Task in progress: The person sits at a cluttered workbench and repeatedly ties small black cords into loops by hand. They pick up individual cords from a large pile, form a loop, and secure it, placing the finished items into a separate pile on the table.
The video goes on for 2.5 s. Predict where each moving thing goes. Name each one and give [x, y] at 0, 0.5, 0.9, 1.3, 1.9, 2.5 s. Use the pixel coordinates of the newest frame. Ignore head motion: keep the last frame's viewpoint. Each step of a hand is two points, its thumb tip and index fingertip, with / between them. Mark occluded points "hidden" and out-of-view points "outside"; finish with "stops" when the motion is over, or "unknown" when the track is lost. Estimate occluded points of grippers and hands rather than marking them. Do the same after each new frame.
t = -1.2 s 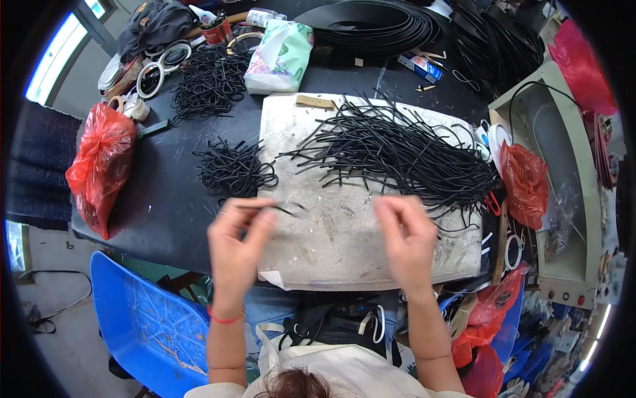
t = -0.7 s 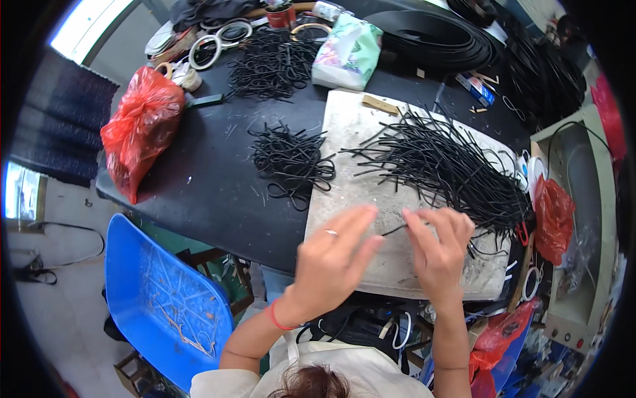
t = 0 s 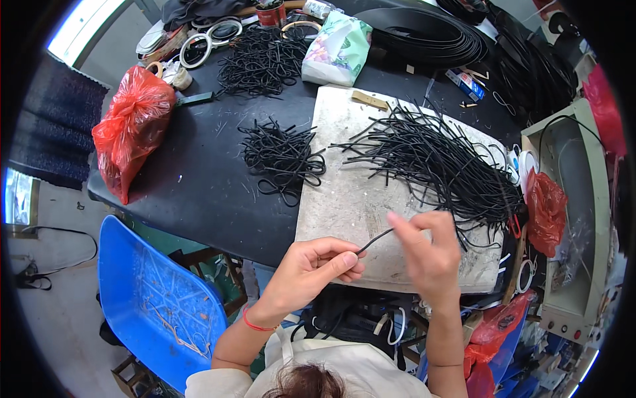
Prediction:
short black cord: [373, 241] [352, 218] [343, 222] [366, 233] [388, 256] [374, 229]
left hand: [351, 256]/[360, 250] [354, 230]/[364, 228] [336, 212]/[352, 213] [364, 236]/[373, 239] [369, 256]/[380, 247] [363, 238]/[367, 224]
right hand: [409, 235]/[402, 211] [374, 240]/[368, 220] [386, 243]/[384, 226] [387, 245]/[382, 228] [405, 245]/[398, 230] [379, 259]/[371, 247]

